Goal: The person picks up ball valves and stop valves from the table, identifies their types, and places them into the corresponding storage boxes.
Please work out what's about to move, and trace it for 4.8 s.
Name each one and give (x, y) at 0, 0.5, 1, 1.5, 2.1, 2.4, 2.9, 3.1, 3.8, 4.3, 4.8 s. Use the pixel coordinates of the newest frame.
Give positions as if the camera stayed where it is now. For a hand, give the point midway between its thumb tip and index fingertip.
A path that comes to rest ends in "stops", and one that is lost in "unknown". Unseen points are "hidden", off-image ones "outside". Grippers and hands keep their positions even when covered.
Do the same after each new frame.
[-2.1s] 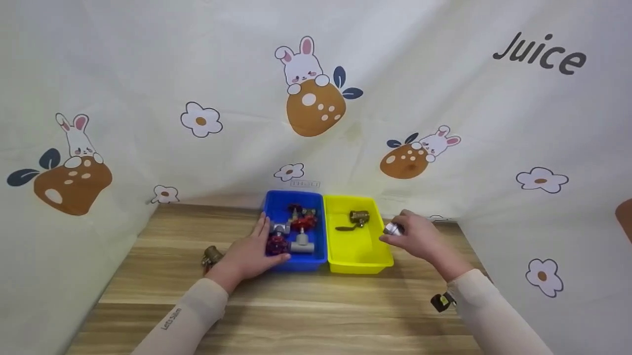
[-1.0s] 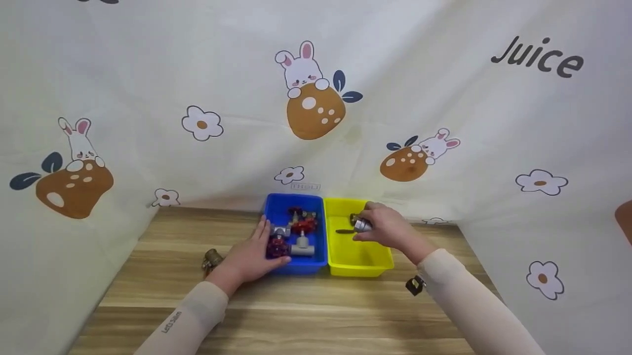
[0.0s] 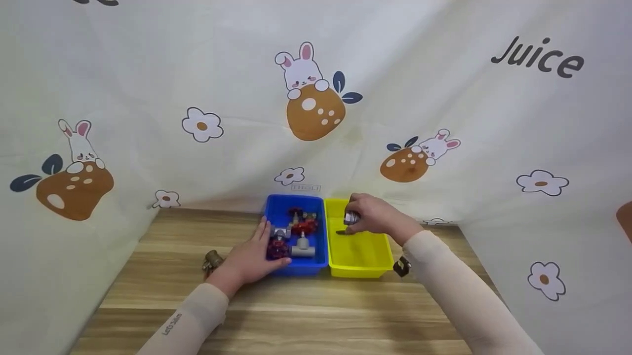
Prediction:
silver ball valve: (352, 217) (348, 212) (346, 209) (344, 208) (341, 209) (340, 211) (336, 215) (336, 216) (334, 221) stops
right hand: (340, 229) (336, 222) (334, 218) (333, 217) (331, 218) (332, 219) (328, 225) (327, 225) (324, 232) stops

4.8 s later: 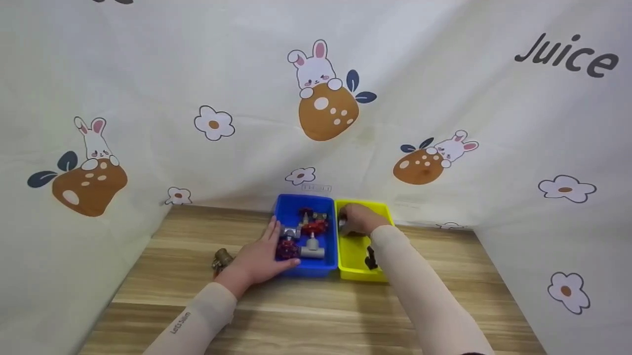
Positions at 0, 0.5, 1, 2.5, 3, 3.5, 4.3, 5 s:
left hand: (286, 243) (286, 243) (286, 243) (285, 243) (285, 243) (281, 236) (246, 249) (242, 267)
right hand: (335, 232) (347, 220) (373, 225) (381, 251) stops

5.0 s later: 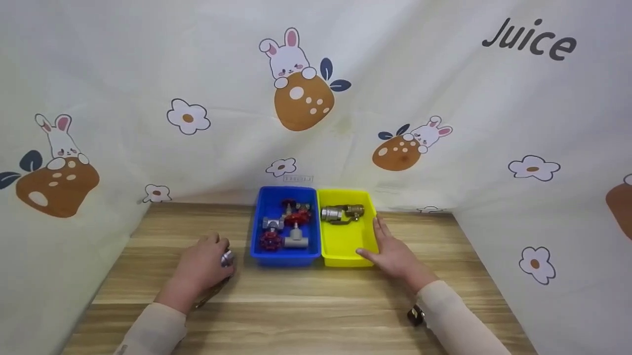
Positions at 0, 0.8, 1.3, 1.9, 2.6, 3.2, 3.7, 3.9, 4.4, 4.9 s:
silver ball valve with long dark lever: (225, 259) (231, 262) (233, 264) (236, 268) (237, 262) (236, 255) (239, 246) (241, 243) (248, 235) (252, 229)
left hand: (226, 260) (231, 269) (233, 269) (237, 278) (237, 273) (238, 266) (242, 255) (246, 250) (253, 239) (256, 236)

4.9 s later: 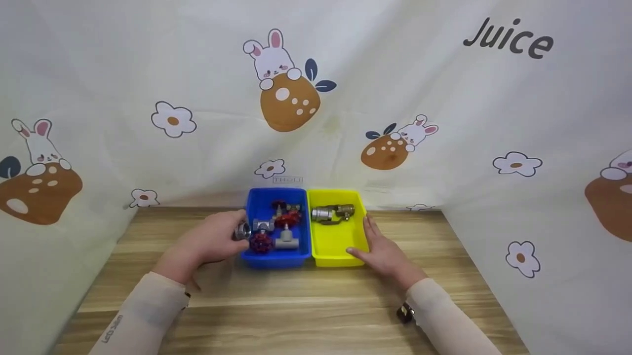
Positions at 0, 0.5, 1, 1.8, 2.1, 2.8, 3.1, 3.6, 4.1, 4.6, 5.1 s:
silver ball valve with long dark lever: (241, 232) (248, 228) (259, 222) (279, 211) (289, 208) (307, 203) (317, 201) (329, 201) (339, 200) (344, 198) (347, 195)
left hand: (245, 238) (251, 236) (258, 230) (281, 219) (290, 215) (309, 208) (318, 208) (329, 208) (340, 207) (346, 206) (349, 205)

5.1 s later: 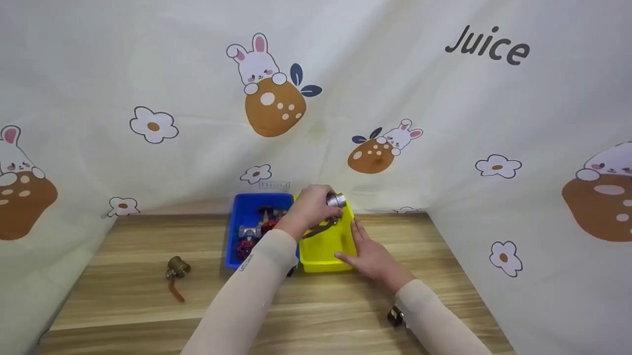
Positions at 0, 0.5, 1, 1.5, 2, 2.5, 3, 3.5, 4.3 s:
silver ball valve with long dark lever: (335, 200) (333, 204) (333, 214) (334, 224) (336, 232) stops
left hand: (336, 209) (333, 212) (331, 223) (333, 233) (333, 236) (337, 233) (339, 231) (325, 222) (234, 212)

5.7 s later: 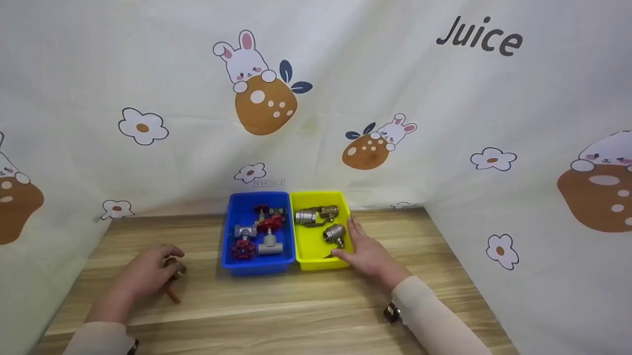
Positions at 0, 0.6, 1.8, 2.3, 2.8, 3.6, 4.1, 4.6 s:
brass ball valve with orange-red lever: (175, 267) (176, 266) (177, 265) (177, 264) (177, 259) (182, 245) (189, 241) (196, 238)
left hand: (178, 264) (179, 267) (174, 271) (175, 268) (177, 263) (186, 245) (196, 242) (203, 240)

